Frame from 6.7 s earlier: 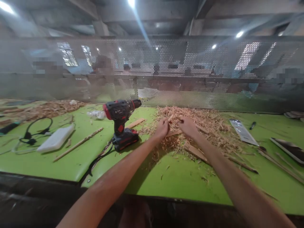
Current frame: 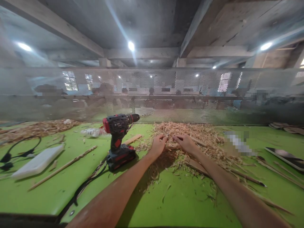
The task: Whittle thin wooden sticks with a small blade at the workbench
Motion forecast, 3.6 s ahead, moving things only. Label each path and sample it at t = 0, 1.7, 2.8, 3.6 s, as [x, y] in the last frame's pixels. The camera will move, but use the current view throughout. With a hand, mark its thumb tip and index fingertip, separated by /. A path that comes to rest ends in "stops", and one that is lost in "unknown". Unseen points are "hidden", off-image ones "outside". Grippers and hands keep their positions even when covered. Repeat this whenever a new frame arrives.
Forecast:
right hand: [172, 137]/[171, 141] [173, 139]/[168, 136] [179, 136]/[176, 136] [172, 138]/[173, 143]

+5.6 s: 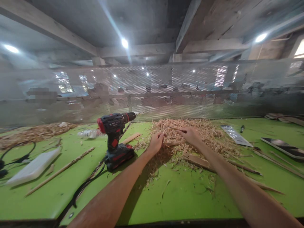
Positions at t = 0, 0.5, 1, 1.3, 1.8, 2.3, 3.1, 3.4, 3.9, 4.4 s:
small slim carving blade: [180, 130] [175, 133] [182, 129] [175, 134] [178, 133] [179, 131] [176, 133] [175, 133] [179, 131] [173, 133]
right hand: [177, 129]/[179, 135] [171, 132]/[173, 138] [177, 127]/[179, 134] [171, 133]/[172, 138] [173, 131]/[174, 136] [174, 130]/[174, 134] [172, 133]/[174, 137] [172, 133]/[174, 136] [174, 129]/[174, 134] [171, 133]/[171, 138]

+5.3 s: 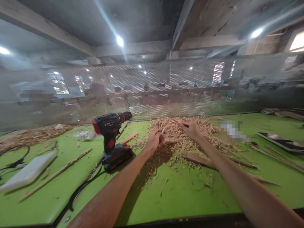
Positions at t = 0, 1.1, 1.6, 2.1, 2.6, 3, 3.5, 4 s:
short thin wooden stick: [162, 132] [162, 130] [162, 131] [163, 129] [160, 130] [156, 131] [162, 130] [166, 128]
small slim carving blade: [181, 124] [180, 126] [176, 134] [174, 133] [173, 131] hidden hidden hidden
left hand: [163, 131]/[163, 134] [164, 135]/[167, 128] [165, 136]/[169, 129] [165, 135]/[169, 129] [162, 131]/[163, 128] [154, 126]/[152, 125] [159, 125]/[155, 126] [159, 126]/[157, 127]
right hand: [177, 121]/[177, 126] [176, 125]/[178, 131] [174, 136]/[177, 139] [172, 134]/[175, 139] [170, 133]/[169, 136] [165, 138]/[160, 132] [168, 136]/[167, 137] [175, 130]/[173, 130]

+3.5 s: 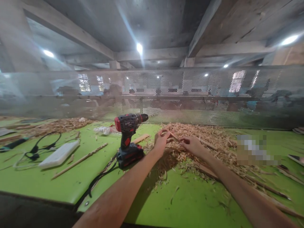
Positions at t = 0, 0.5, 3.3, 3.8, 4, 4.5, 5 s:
short thin wooden stick: [174, 136] [178, 135] [144, 102] [143, 104] [143, 105] [145, 113] [143, 119]
right hand: [180, 143]/[178, 144] [187, 138]/[185, 138] [147, 97]/[148, 98] [147, 100]/[148, 100] [148, 100]/[149, 100] [147, 112]/[144, 109] [145, 122]/[138, 115]

